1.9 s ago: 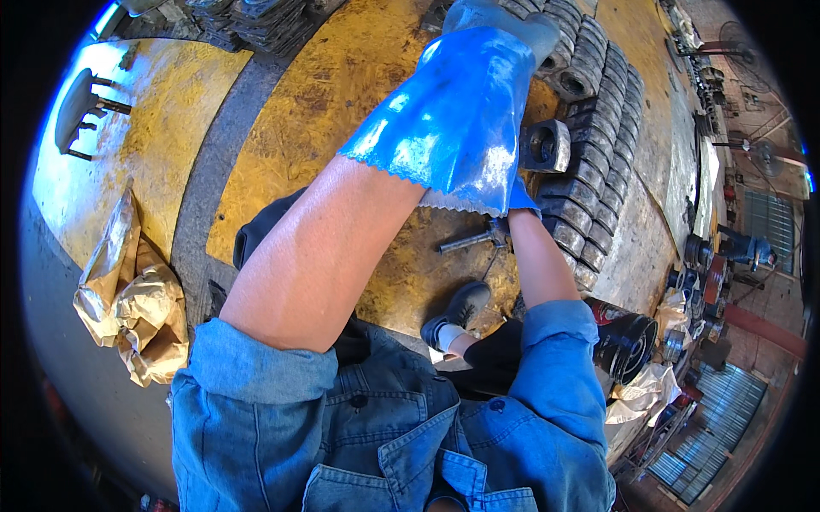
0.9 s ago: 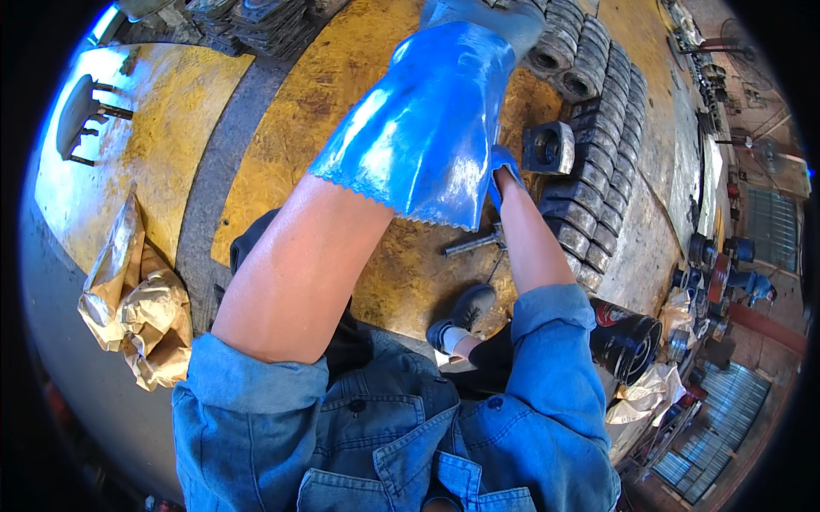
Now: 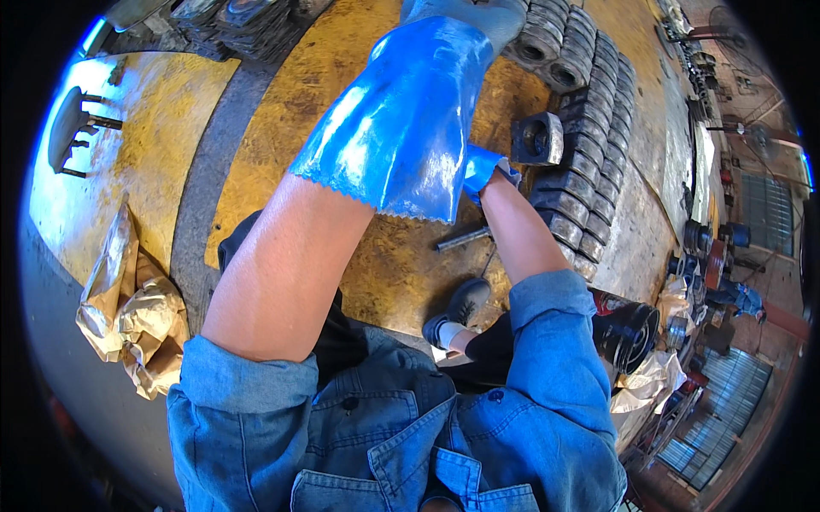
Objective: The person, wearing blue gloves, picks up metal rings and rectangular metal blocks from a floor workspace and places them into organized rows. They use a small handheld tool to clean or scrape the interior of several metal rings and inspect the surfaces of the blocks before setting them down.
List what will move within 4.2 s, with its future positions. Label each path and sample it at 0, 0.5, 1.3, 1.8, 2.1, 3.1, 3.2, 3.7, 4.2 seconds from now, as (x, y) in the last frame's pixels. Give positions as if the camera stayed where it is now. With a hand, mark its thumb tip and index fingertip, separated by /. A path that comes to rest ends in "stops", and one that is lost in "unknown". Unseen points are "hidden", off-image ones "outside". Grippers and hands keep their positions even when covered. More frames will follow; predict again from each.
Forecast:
flat metal scraper with long bolt: hidden hidden hidden hidden (458, 157) (474, 180) (506, 176) (637, 338) (527, 416)
left hand: outside outside outside outside (451, 0)/outside (509, 12)/(485, 7) (514, 18)/(490, 10) (498, 29)/(473, 19) (452, 37)/(435, 28)
right hand: (440, 160)/(433, 157) (451, 165)/(442, 161) (455, 157)/(452, 154) (457, 174)/(456, 171) (447, 179)/(438, 178) (488, 189)/(476, 186) (523, 191)/(511, 186) (626, 373)/(623, 365) (520, 428)/(520, 422)

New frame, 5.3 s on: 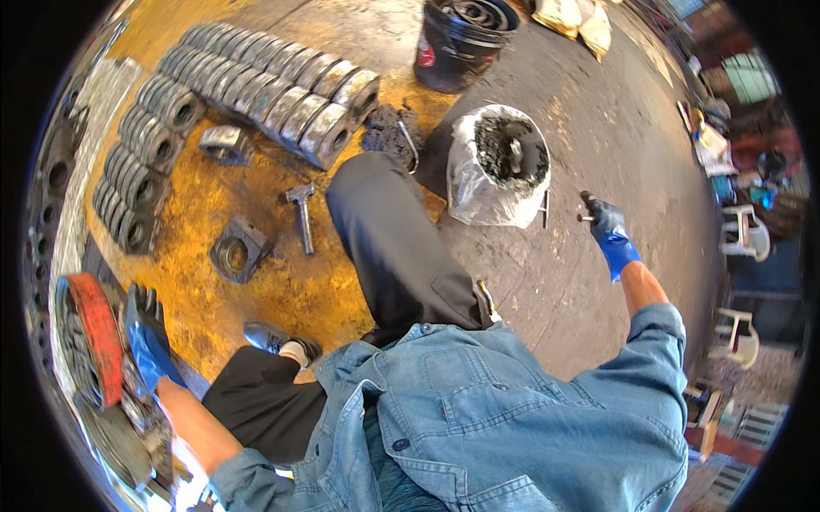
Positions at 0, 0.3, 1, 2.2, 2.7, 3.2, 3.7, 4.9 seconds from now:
flat metal scraper with long bolt: (587, 209) (554, 71) (229, 244) (217, 253) (224, 263) (236, 269) (220, 251) (229, 249)
left hand: (131, 291)/(134, 285) (129, 275)/(136, 264) (107, 271)/(107, 279) (118, 335)/(121, 333) (122, 336)/(124, 334) (123, 335)/(126, 331) (123, 337)/(125, 333) (97, 297)/(100, 297)
right hand: (596, 211)/(586, 196) (562, 101)/(559, 84) (227, 228)/(227, 241) (228, 250)/(230, 249) (229, 254)/(229, 259) (233, 251)/(234, 253) (229, 244)/(228, 251) (235, 254)/(237, 259)

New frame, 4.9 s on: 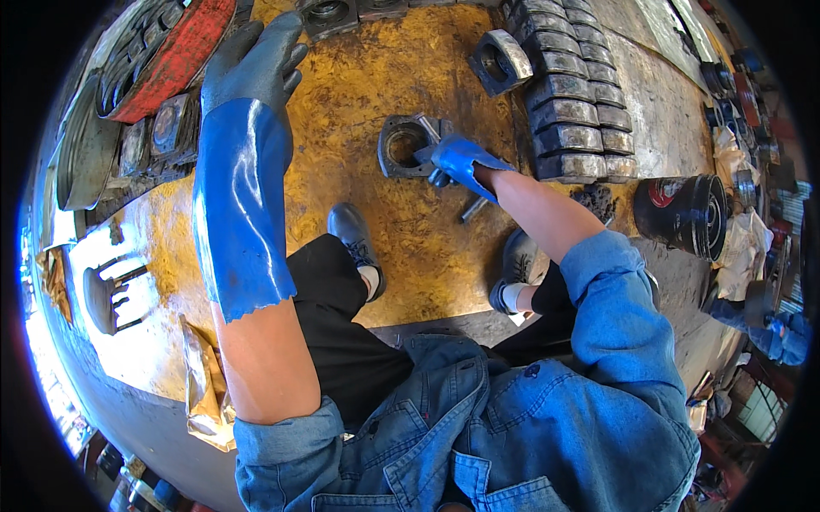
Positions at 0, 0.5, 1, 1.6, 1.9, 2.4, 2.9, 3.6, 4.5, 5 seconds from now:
flat metal scraper with long bolt: (428, 146) (442, 161) (435, 146) (440, 150) (436, 157) (430, 180) (544, 138) (670, 344) (606, 382) (618, 340)
left hand: (289, 18)/(273, 22) (312, 21)/(277, 27) (315, 21)/(275, 29) (327, 17)/(287, 23) (330, 18)/(291, 25) (331, 21)/(301, 22) (345, 8)/(342, 5) (327, 47)/(316, 45) (303, 58)/(292, 57) (315, 63)/(305, 62)
right hand: (430, 158)/(422, 162) (446, 162)/(432, 161) (429, 162)/(423, 159) (441, 165)/(434, 164) (434, 158)/(425, 159) (429, 166)/(421, 174) (550, 147)/(532, 125) (667, 360)/(664, 348) (599, 396)/(604, 390) (614, 359)/(611, 353)

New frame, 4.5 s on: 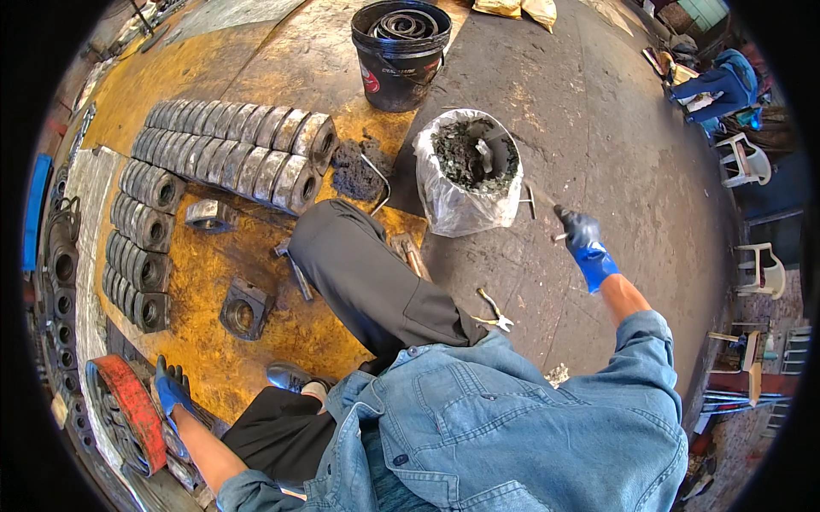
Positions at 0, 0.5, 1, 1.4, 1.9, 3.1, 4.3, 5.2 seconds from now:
flat metal scraper with long bolt: (552, 207) (524, 170) (575, 215) (493, 175) (510, 221) (242, 136) (234, 164) (242, 162)
dark metal block with round bore: (245, 311) (245, 311) (245, 311) (245, 311) (245, 311) (245, 311) (175, 271) (172, 278)
left hand: (158, 359)/(160, 359) (164, 353)/(167, 353) (164, 358)/(167, 356) (161, 354)/(164, 353) (165, 352)/(168, 351) (235, 336)/(223, 340) (163, 272)/(164, 273) (182, 290)/(184, 281)
right hand: (566, 222)/(562, 213) (544, 181)/(537, 182) (587, 218)/(580, 222) (511, 201)/(502, 185) (533, 280)/(530, 269) (272, 141)/(248, 135) (260, 170)/(244, 158) (265, 170)/(248, 159)

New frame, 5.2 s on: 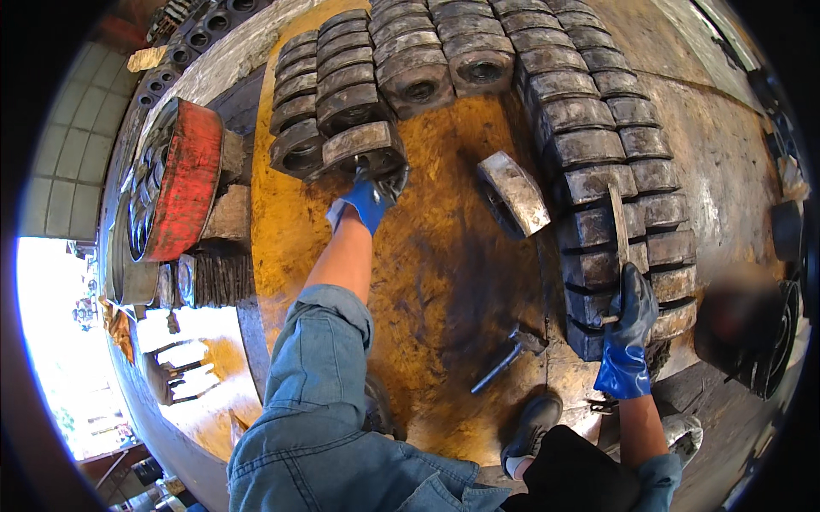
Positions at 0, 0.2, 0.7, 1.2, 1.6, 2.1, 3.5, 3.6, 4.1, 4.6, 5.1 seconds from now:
flat metal scraper with long bolt: (621, 241) (623, 239) (624, 237) (625, 237) (625, 235) (625, 238) (631, 241) (620, 238) (624, 238) (623, 237) (640, 218)
bored metal block with shiny curved side: (514, 195) (514, 195) (514, 195) (514, 195) (514, 195) (514, 195) (523, 198) (511, 196) (504, 202) (462, 327) (466, 344)
left hand: (358, 172)/(371, 165) (364, 147)/(380, 140) (368, 141)/(386, 137) (288, 153)/(306, 147) (312, 143)/(309, 132) (310, 167)/(309, 150) (517, 198)/(515, 201) (517, 187)/(512, 178) (505, 195)/(506, 187) (467, 331)/(468, 326) (484, 341)/(478, 341)
right hand: (622, 293)/(635, 265) (622, 293)/(636, 268) (619, 296)/(634, 270) (622, 293)/(635, 270) (619, 295)/(635, 269) (621, 296)/(635, 270) (635, 295)/(643, 267) (627, 288)/(634, 261) (630, 287)/(635, 261) (614, 282)/(632, 254) (654, 282)/(655, 243)

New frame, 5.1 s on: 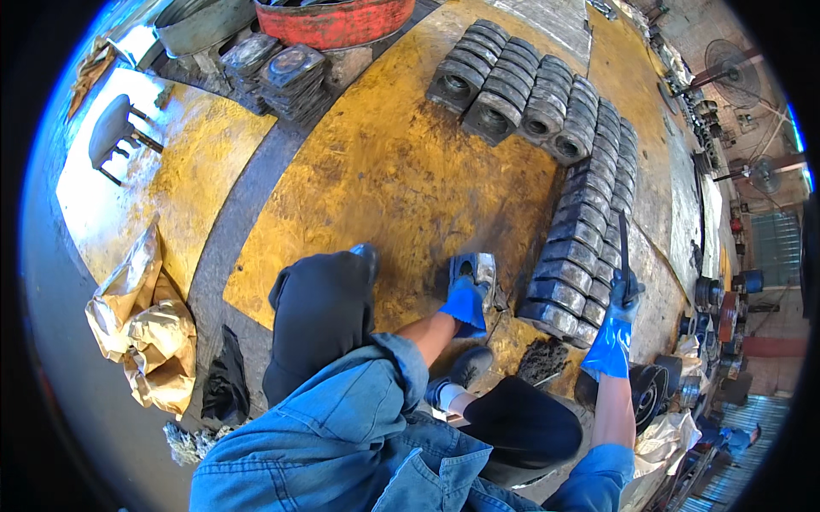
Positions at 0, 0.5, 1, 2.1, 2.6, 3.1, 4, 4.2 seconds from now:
flat metal scraper with long bolt: (624, 253) (582, 280) (601, 277) (629, 302) (575, 290) (520, 306) stops
left hand: (484, 284)/(475, 283) (482, 300)/(475, 295) (483, 307)/(479, 295) (478, 307)/(478, 288) (464, 253)/(474, 234) (551, 222)/(554, 179) (550, 149)/(559, 154) (542, 151)/(554, 150)
right hand: (618, 280)/(623, 268) (584, 307)/(579, 295) (610, 310)/(596, 297) (631, 319)/(617, 307) (569, 309)/(567, 300) (535, 313)/(524, 316) (527, 307)/(523, 314) (528, 307)/(520, 314)

